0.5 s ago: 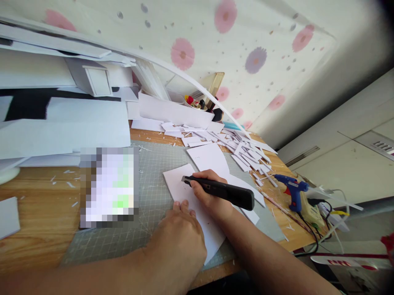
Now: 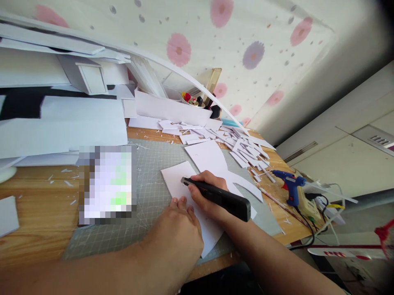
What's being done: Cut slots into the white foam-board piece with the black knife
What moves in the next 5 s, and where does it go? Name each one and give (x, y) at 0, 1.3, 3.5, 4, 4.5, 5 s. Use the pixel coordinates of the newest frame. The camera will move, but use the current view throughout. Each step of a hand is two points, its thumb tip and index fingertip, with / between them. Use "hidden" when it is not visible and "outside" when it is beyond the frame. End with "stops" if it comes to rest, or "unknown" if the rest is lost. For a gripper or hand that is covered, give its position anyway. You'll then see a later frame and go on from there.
black utility knife: (218, 196) (260, 257) (219, 207) (227, 223) (251, 256) (262, 274)
left hand: (185, 240)/(196, 212) (182, 226)/(189, 206) (192, 243)/(194, 222) (190, 233)/(194, 219) unknown
right hand: (191, 187)/(190, 183) (218, 235)/(216, 227) (192, 195)/(192, 190) (200, 208)/(197, 202) (213, 232)/(211, 224) (219, 243)/(215, 234)

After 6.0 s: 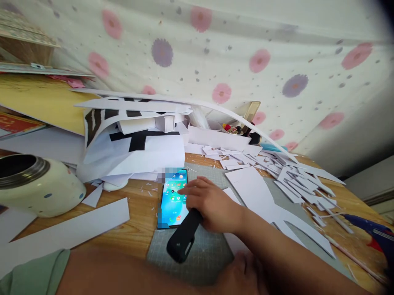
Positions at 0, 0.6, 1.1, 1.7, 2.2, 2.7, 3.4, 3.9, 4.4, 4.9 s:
black utility knife: (187, 231) (209, 189) (212, 172) stops
left hand: (263, 287)/(264, 269) (261, 291)/(269, 283) outside/(263, 285) outside/(258, 286) outside/(257, 291) outside/(257, 289) outside/(258, 285) outside/(257, 290) outside/(257, 292) outside/(258, 294)
right hand: (195, 216)/(189, 216) (222, 182)/(203, 177) (173, 235)/(162, 225) (197, 186)/(188, 188) (193, 195)/(184, 197) (193, 188)/(187, 186) (191, 184)/(191, 188) (190, 186)/(192, 191) stops

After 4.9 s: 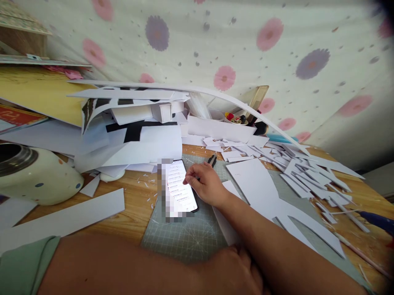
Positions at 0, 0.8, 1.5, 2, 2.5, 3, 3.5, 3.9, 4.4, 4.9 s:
left hand: outside/(254, 288) outside/(254, 292) (257, 287)/(255, 274) (260, 284)/(261, 268) (257, 274)/(259, 268) outside/(254, 291) outside/(254, 294) outside outside/(254, 294) (267, 291)/(265, 274)
right hand: (187, 177)/(187, 183) (188, 177)/(187, 183) (192, 169)/(189, 169) (187, 167)/(181, 165) (191, 171)/(185, 170) (193, 181)/(193, 186) (190, 188)/(189, 193) (187, 192)/(187, 197) (192, 195)/(192, 201) (191, 169)/(191, 174)

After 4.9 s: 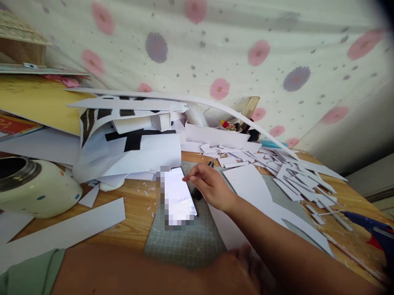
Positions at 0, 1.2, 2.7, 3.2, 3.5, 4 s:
left hand: (265, 292)/(262, 276) outside/(256, 288) outside/(253, 294) outside/(252, 292) stops
right hand: (191, 177)/(191, 181) (193, 185)/(193, 189) (192, 191)/(190, 195) (191, 192)/(191, 196) (191, 193)/(190, 197) (190, 195)/(188, 196)

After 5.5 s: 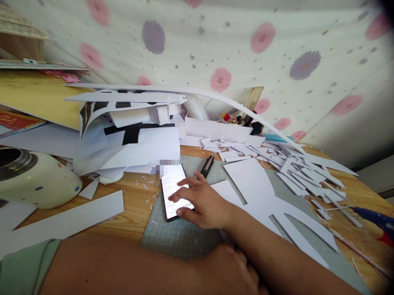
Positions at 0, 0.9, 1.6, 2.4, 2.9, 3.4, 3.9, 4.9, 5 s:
right hand: (179, 211)/(174, 205) (190, 188)/(189, 193) (187, 193)/(187, 196) (187, 189)/(185, 191) (187, 188)/(185, 192) (187, 192)/(188, 196) (188, 188)/(187, 193) (189, 185)/(186, 189) (189, 184)/(186, 189)

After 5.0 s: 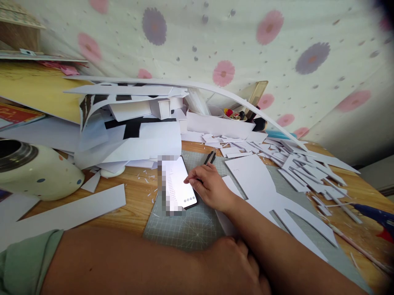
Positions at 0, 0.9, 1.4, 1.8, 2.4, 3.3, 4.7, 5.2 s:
left hand: (253, 294)/(248, 280) (251, 287)/(250, 278) (253, 285)/(250, 275) (253, 283)/(249, 277) (254, 287)/(252, 277) (252, 281)/(250, 276) (252, 291)/(249, 276) (254, 287)/(249, 278)

